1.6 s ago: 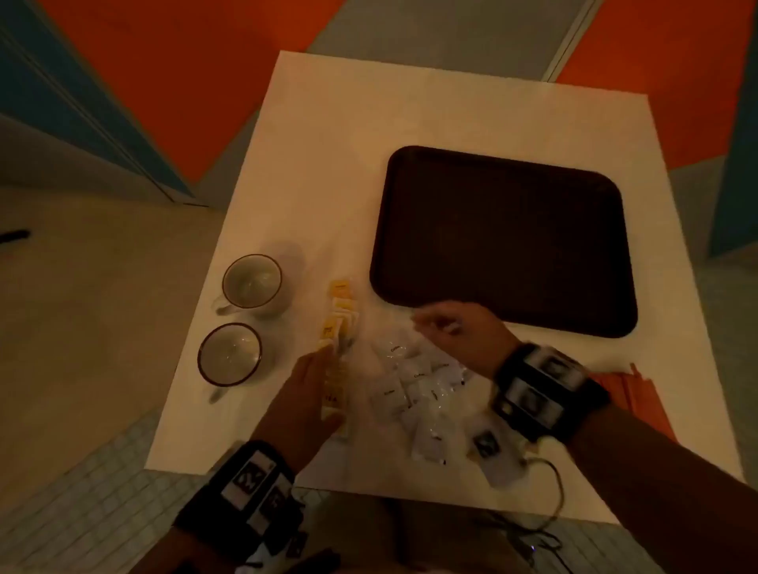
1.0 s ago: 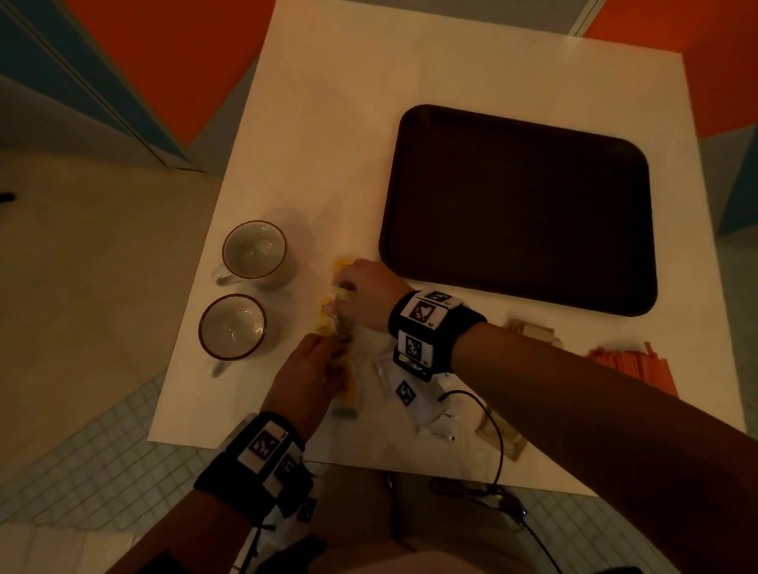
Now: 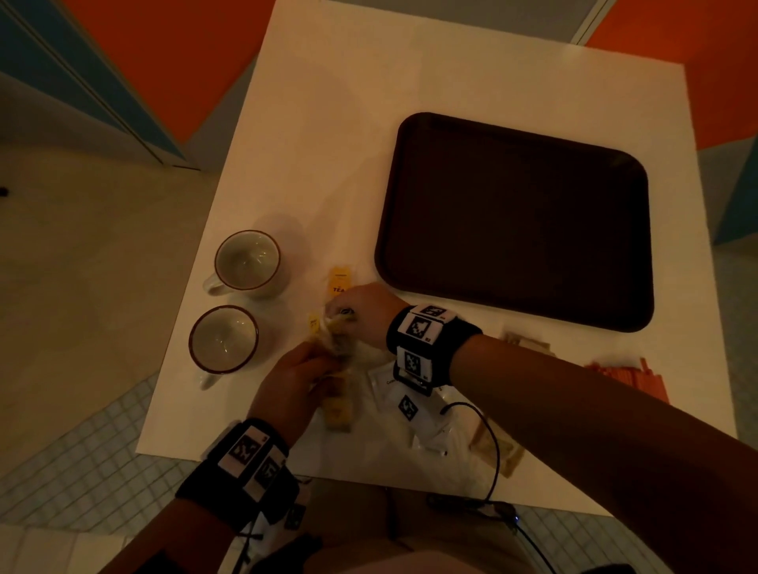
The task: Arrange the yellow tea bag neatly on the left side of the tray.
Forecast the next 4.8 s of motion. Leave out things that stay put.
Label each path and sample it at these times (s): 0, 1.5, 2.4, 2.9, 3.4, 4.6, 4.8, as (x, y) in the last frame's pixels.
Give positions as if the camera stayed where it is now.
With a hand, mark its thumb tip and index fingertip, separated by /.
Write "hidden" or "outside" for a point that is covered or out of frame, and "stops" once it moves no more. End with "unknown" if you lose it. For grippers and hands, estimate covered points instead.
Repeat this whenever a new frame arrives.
stack of yellow tea bags: (333, 381) (452, 135) (448, 117) (443, 106) stops
stack of yellow tea bags: (338, 330) (486, 177) (435, 173) (429, 172) (420, 166) (417, 172) (417, 172)
left hand: (335, 382)/(346, 367) (449, 126)/(445, 125) (414, 150)/(419, 123) (424, 168)/(420, 160) (412, 155)/(418, 133) (409, 172)/(407, 158) (411, 170)/(406, 147)
right hand: (335, 321)/(328, 314) (496, 173)/(489, 162) (448, 163)/(445, 148) (435, 175)/(439, 169) (434, 166)/(434, 151) (427, 178)/(428, 170) (436, 166)/(434, 159)

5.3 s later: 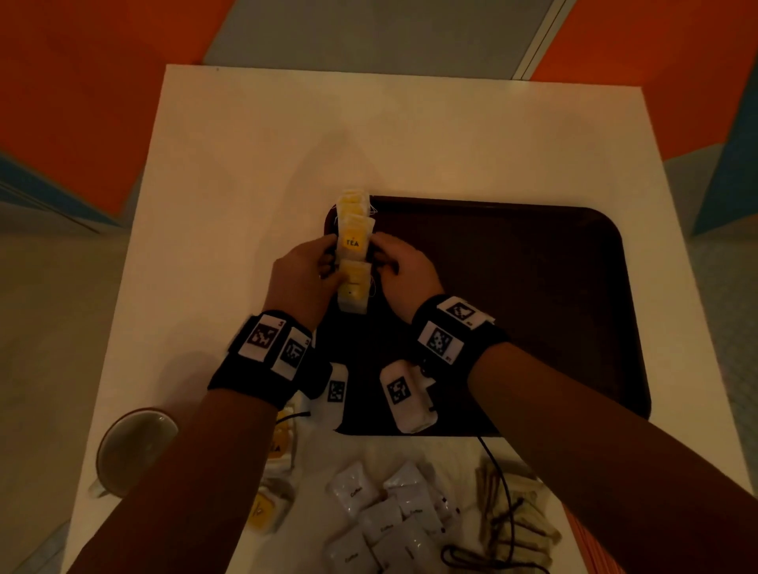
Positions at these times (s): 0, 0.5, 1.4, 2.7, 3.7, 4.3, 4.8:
stack of yellow tea bags: (354, 288) (354, 288) (347, 288) (348, 307) (346, 303) (348, 305) (347, 310)
left hand: (347, 268)/(340, 236) (345, 245)/(343, 210) (343, 275)/(334, 263) (343, 292)/(340, 294) (333, 295)/(332, 273) (337, 289)/(332, 277) (332, 310)/(323, 287)
right hand: (381, 267)/(366, 238) (377, 251)/(365, 213) (359, 293)/(362, 287) (384, 276)/(365, 272) (363, 301)/(359, 291) (359, 295)/(362, 293) (365, 320)/(362, 309)

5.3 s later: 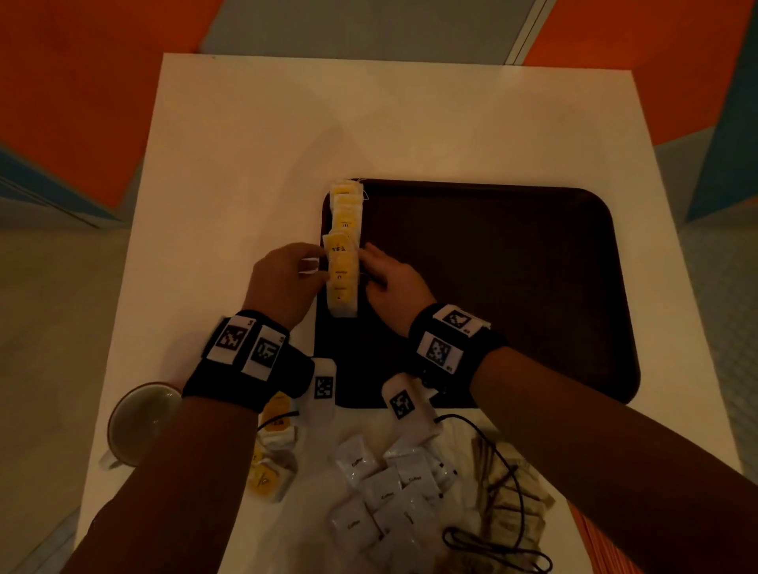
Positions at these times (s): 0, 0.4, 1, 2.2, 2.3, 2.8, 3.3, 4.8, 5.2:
small bunch of yellow tea bags: (277, 418) (277, 418) (277, 418) (281, 420) (283, 419) (288, 415) (287, 402) (345, 330) (340, 331)
small bunch of yellow tea bags: (268, 477) (268, 477) (268, 477) (261, 476) (263, 480) (270, 532) outside (316, 345) (307, 341)
left hand: (328, 270)/(323, 251) (330, 254)/(331, 225) (344, 239)/(333, 201) (287, 472)/(254, 432) (280, 460)/(267, 437) (268, 546)/(291, 547) (303, 568)/(306, 562) (337, 338)/(331, 336) (325, 331)/(320, 339)
right hand: (370, 286)/(353, 253) (355, 259)/(349, 226) (356, 241)/(356, 200) (283, 416)/(278, 396) (289, 412)/(281, 398) (283, 416)/(274, 402) (282, 400)/(268, 387) (350, 323)/(346, 309) (343, 347)/(348, 312)

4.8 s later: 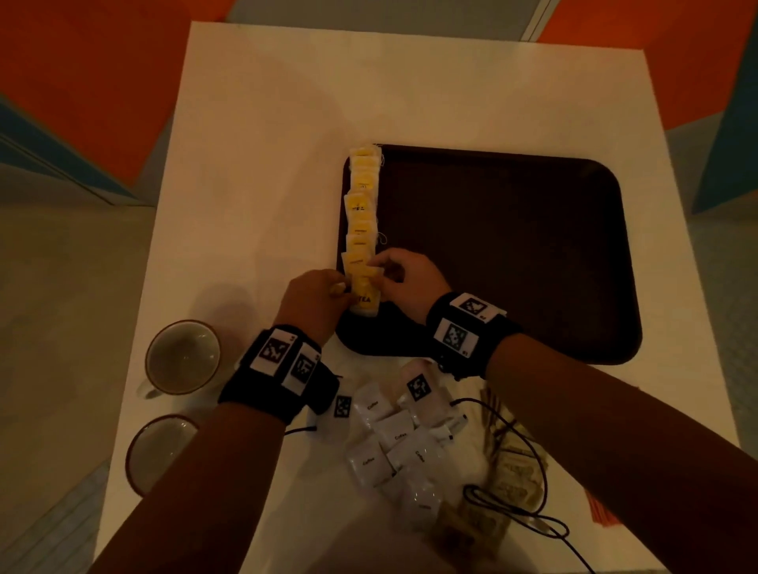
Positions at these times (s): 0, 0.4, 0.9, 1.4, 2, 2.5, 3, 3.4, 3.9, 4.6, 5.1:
small bunch of yellow tea bags: (364, 282) (359, 283) (363, 284) (361, 286) (364, 282) (364, 266) stops
small bunch of yellow tea bags: (340, 288) (332, 284) (331, 282) (326, 274) (339, 286) (359, 285) (367, 286) (368, 285) (350, 267) (366, 312) (366, 314)
left hand: (356, 290)/(350, 289) (345, 283)/(340, 292) (345, 281)/(343, 287) (349, 268)/(349, 277) (338, 244)/(362, 268) (345, 261)/(371, 273) (352, 279)/(361, 273) (347, 278)/(353, 269) (346, 278)/(338, 273) (354, 303)/(360, 291) (354, 301)/(353, 291)
right hand: (368, 276)/(364, 264) (362, 298)/(367, 265) (374, 297)/(378, 278) (371, 303)/(370, 272) (374, 265)/(371, 249) (364, 276)/(367, 271) (379, 287)/(377, 265) (379, 290)/(378, 252) (392, 274)/(389, 263) (367, 309)/(371, 303) (376, 318)/(383, 310)

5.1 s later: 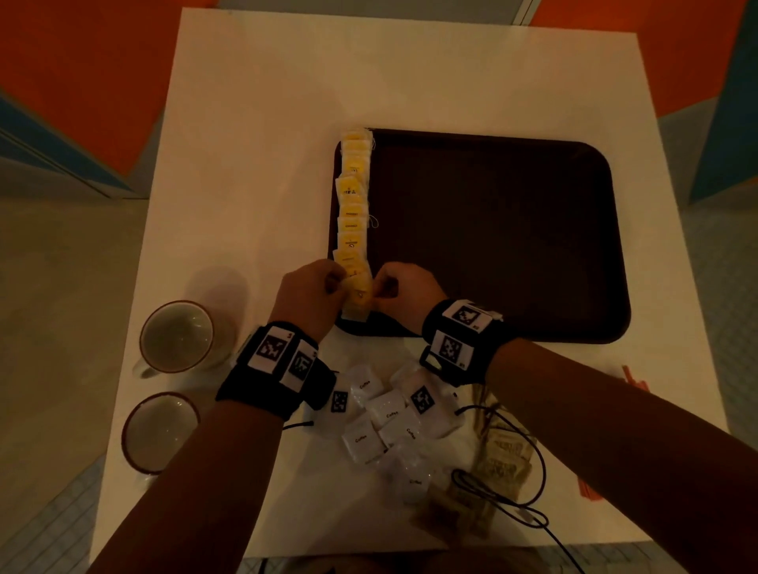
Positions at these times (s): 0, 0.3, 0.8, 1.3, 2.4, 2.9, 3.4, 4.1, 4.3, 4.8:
left hand: (345, 282)/(344, 273) (339, 271)/(342, 268) (343, 276)/(343, 265) (346, 305)/(339, 281) (347, 256)/(344, 220) (346, 227)/(341, 195) (342, 189)/(336, 151) (345, 164)/(337, 124) (349, 165)/(342, 124) (324, 195)/(327, 152)
right hand: (367, 300)/(373, 292) (365, 291)/(362, 284) (367, 294)/(359, 292) (362, 306)/(365, 299) (356, 262)/(357, 227) (355, 229)/(358, 200) (357, 201)/(365, 165) (346, 165)/(371, 139) (347, 167)/(362, 140) (388, 181)/(386, 140)

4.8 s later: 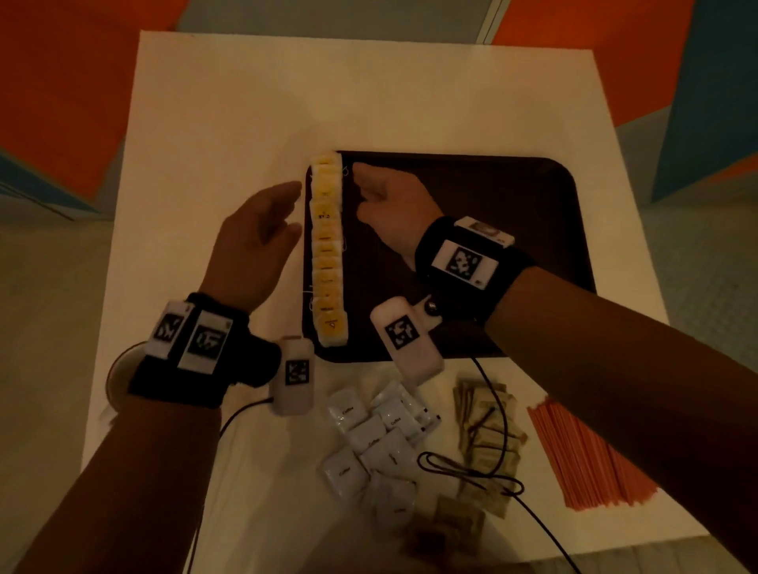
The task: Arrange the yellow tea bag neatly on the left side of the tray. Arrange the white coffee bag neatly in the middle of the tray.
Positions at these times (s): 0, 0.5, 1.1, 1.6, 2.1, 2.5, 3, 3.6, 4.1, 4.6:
bunch of white coffee bags: (374, 439) (374, 439) (365, 429) (361, 408) (431, 389) (408, 383) (427, 349) (469, 317) (432, 350) (458, 341)
left hand: (294, 227)/(296, 184) (338, 449)/(355, 423) (353, 482)/(344, 418) (356, 439)/(344, 404) (361, 407)/(360, 393) (386, 363)/(412, 352) (373, 347)/(425, 359) (397, 368)/(426, 369) (428, 365)/(416, 327) (402, 347)/(413, 336)
right hand: (358, 211)/(355, 169) (484, 435)/(463, 413) (381, 431)/(413, 365) (369, 438)/(372, 376) (416, 415)/(413, 393) (406, 405)/(390, 373) (425, 353)/(414, 326) (458, 328)/(436, 308) (439, 360)/(420, 343) (480, 339)/(458, 318)

